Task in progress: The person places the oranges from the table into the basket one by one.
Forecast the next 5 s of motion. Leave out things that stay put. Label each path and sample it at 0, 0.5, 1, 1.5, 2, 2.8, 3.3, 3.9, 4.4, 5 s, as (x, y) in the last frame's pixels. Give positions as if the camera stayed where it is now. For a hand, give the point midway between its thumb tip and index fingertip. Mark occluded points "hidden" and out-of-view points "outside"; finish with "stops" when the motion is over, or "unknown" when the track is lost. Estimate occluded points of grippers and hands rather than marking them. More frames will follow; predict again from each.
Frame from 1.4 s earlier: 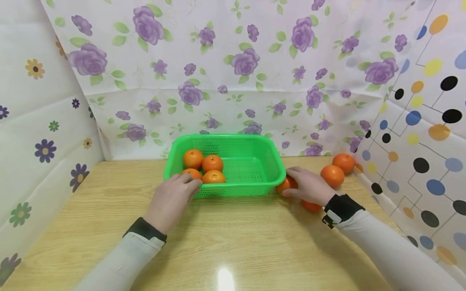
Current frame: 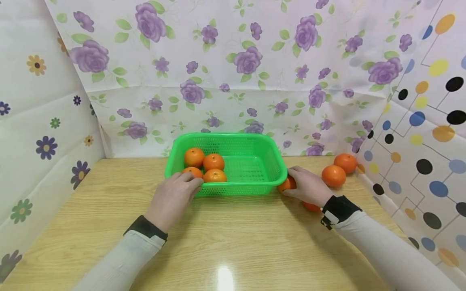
orange: (287, 184) (292, 178) (299, 174) (307, 168) (299, 163) (282, 159) (274, 160) (261, 160) (245, 163) (240, 167)
right hand: (279, 183) (283, 178) (293, 171) (299, 166) (292, 161) (275, 158) (267, 159) (253, 159) (238, 162) (233, 164)

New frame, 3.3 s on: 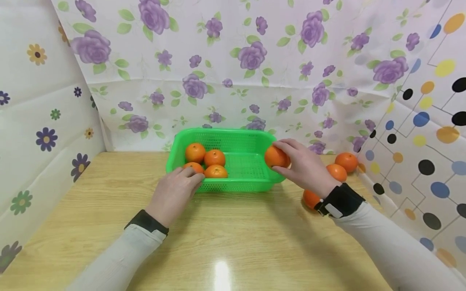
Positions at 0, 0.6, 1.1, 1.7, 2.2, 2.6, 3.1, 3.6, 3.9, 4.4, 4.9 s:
orange: (277, 158) (263, 157) (247, 160) (242, 164) (240, 167) (239, 170) stops
right hand: (269, 157) (255, 156) (240, 159) (235, 161) (234, 165) (233, 167) (233, 169) (235, 168) (237, 166) (235, 166) (237, 163)

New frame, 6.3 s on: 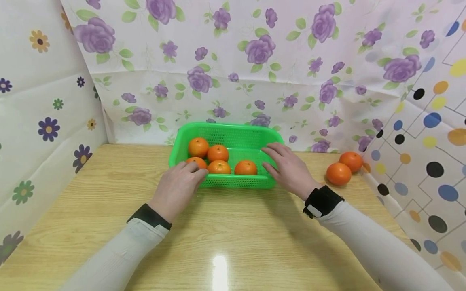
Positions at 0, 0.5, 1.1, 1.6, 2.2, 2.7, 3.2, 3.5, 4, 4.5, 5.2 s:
right hand: (260, 157) (265, 158) (278, 159) (295, 159) (303, 166) (304, 174) (304, 178) (303, 179) (304, 181) (303, 183) (301, 187)

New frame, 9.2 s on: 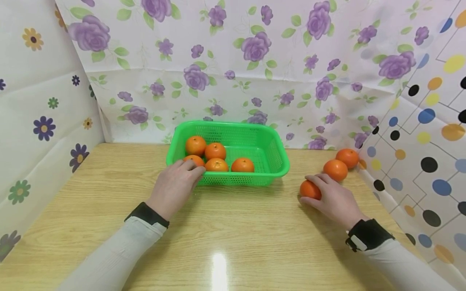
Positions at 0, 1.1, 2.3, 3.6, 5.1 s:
orange: (311, 191) (307, 187) (299, 181) (299, 162) (254, 144)
right hand: (299, 187) (297, 184) (288, 178) (286, 160) (243, 144)

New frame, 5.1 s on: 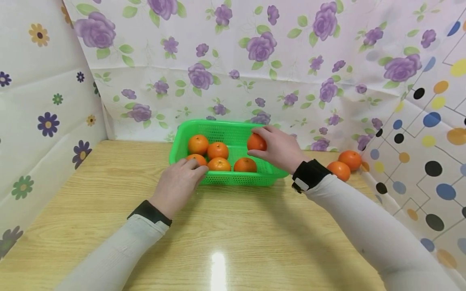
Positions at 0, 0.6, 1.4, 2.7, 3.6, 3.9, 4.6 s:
orange: (258, 144) (246, 139) (238, 141) (237, 145) (235, 149) (236, 150) (235, 153)
right hand: (247, 144) (237, 139) (230, 143) (229, 147) (228, 151) stops

